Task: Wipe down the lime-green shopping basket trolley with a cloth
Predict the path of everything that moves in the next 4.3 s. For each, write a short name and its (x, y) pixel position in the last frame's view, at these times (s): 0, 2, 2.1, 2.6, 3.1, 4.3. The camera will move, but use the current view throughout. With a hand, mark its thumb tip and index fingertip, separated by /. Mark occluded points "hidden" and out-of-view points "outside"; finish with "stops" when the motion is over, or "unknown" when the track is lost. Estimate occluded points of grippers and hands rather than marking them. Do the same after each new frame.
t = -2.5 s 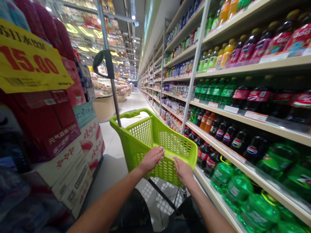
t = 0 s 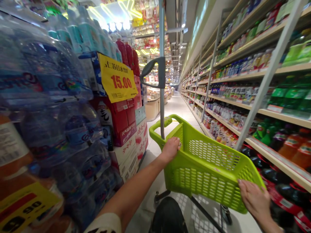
lime-green shopping basket trolley: (204, 162) (192, 152) (194, 151) stops
small white patterned cloth: hidden (179, 145) (175, 145) (180, 151) (196, 150) (229, 171)
left hand: (180, 148)/(182, 148) (171, 141)/(166, 133) (164, 137)/(157, 127) (170, 141)/(161, 130) (191, 155)/(189, 147) (193, 158)/(195, 152)
right hand: (238, 183)/(236, 182) (178, 152)/(174, 143) (173, 151)/(171, 142) (180, 159)/(180, 145) (199, 153)/(195, 148) (237, 182)/(227, 169)

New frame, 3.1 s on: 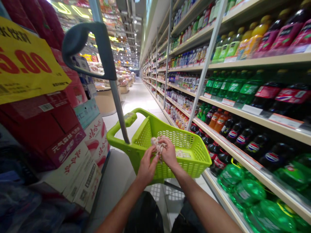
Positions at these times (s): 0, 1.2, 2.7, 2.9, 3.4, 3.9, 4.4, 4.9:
lime-green shopping basket trolley: (160, 148) (160, 144) (166, 143) (165, 144) (170, 146) (171, 147) (170, 145) (170, 143)
small white patterned cloth: (158, 146) (184, 153) (180, 149) (196, 152) (146, 142) (149, 143) (148, 145) (163, 147)
left hand: (154, 154)/(152, 146) (157, 154)/(158, 146) (163, 153)/(164, 144) (146, 146)/(143, 136) (135, 146)/(137, 136) (131, 149)/(139, 139) (134, 148)/(140, 138) (153, 154)/(157, 144)
right hand: (162, 148)/(157, 144) (190, 159)/(183, 151) (183, 156)/(176, 148) (196, 156)/(189, 147) (148, 149)/(141, 141) (144, 156)/(137, 152) (147, 159)/(142, 156) (162, 156)/(156, 152)

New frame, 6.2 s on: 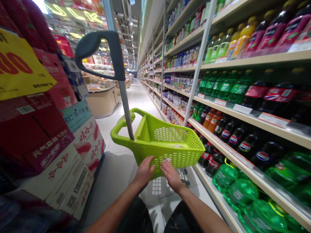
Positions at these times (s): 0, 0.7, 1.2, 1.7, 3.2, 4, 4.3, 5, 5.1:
small white patterned cloth: (166, 162) (181, 146) (188, 148) (202, 154) (175, 156) (157, 155) (140, 151) (125, 132) (124, 113)
left hand: (153, 164)/(155, 156) (168, 162)/(171, 153) (173, 163)/(176, 154) (171, 162)/(175, 156) (157, 168)/(162, 157) (133, 166)/(137, 154) (124, 166)/(127, 153) (117, 146)/(118, 134) (118, 145)/(119, 133)
right hand: (164, 167)/(157, 163) (180, 159)/(174, 151) (187, 159)/(182, 150) (201, 160)/(200, 150) (175, 165)/(169, 157) (157, 163)/(150, 156) (140, 162)/(132, 156) (125, 142)/(118, 139) (125, 126)/(117, 123)

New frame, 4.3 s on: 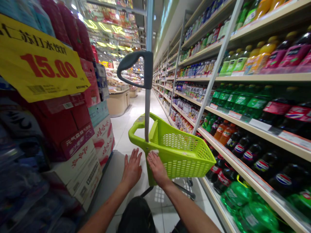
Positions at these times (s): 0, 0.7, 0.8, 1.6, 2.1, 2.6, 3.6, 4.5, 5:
lime-green shopping basket trolley: (173, 150) (171, 150) (171, 151) (171, 149) (172, 152) (173, 148) (169, 143) stops
small white patterned cloth: (153, 153) (143, 133) (144, 116) (144, 126) (149, 140) (161, 144) (185, 149) (206, 159) (206, 160)
left hand: (137, 165)/(141, 153) (134, 145)/(135, 134) (134, 145)/(136, 133) (134, 146)/(137, 135) (143, 145)/(144, 133) (151, 149)/(153, 138) (169, 159)/(169, 147) (172, 164)/(173, 153) (172, 174)/(176, 163)
right hand: (152, 163)/(145, 157) (142, 142)/(136, 139) (144, 128)/(137, 124) (145, 135)/(138, 132) (152, 142)/(149, 132) (163, 152)/(158, 142) (186, 157)/(182, 149) (205, 167)/(203, 157) (206, 170)/(204, 159)

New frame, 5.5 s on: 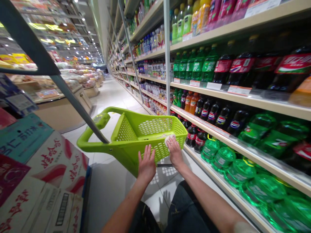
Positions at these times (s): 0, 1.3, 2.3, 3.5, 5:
small white patterned cloth: (170, 140) (142, 147) (113, 149) (142, 138) (166, 135)
left hand: (152, 162)/(154, 150) (129, 169)/(131, 155) (110, 174)/(108, 161) (123, 157)/(125, 144) (146, 151)/(147, 140)
right hand: (173, 151)/(166, 144) (144, 158)/(136, 153) (115, 166)/(107, 161) (142, 145)/(137, 140) (168, 142)/(162, 136)

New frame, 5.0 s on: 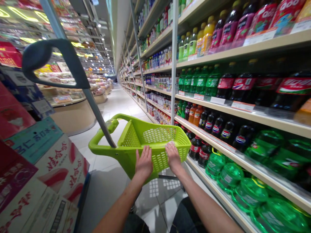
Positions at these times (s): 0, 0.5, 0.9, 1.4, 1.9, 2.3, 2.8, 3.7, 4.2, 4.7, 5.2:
lime-green shopping basket trolley: (145, 146) (144, 144) (145, 147) (144, 143) (141, 141) (137, 144) (137, 142) (144, 143) (143, 143) (146, 141) (145, 141)
small white patterned cloth: (170, 145) (166, 148) (170, 145) (158, 142) (132, 150) (128, 147) (141, 148) (156, 135) (153, 137) (136, 136) (139, 135)
left hand: (150, 160)/(152, 149) (154, 160)/(156, 150) (121, 156)/(124, 145) (118, 150)/(118, 142) (115, 152)/(119, 145) (114, 162)/(115, 150) (134, 158)/(131, 147) (142, 147)/(137, 137) (157, 138)/(155, 130) (137, 137)/(136, 132) (139, 137)/(138, 131)
right hand: (172, 152)/(166, 146) (169, 154)/(163, 149) (174, 151)/(168, 144) (159, 148)/(153, 141) (131, 164)/(124, 158) (134, 155)/(126, 147) (141, 152)/(135, 145) (157, 144)/(150, 135) (153, 145)/(152, 128) (159, 142)/(158, 131) (158, 141)/(156, 130)

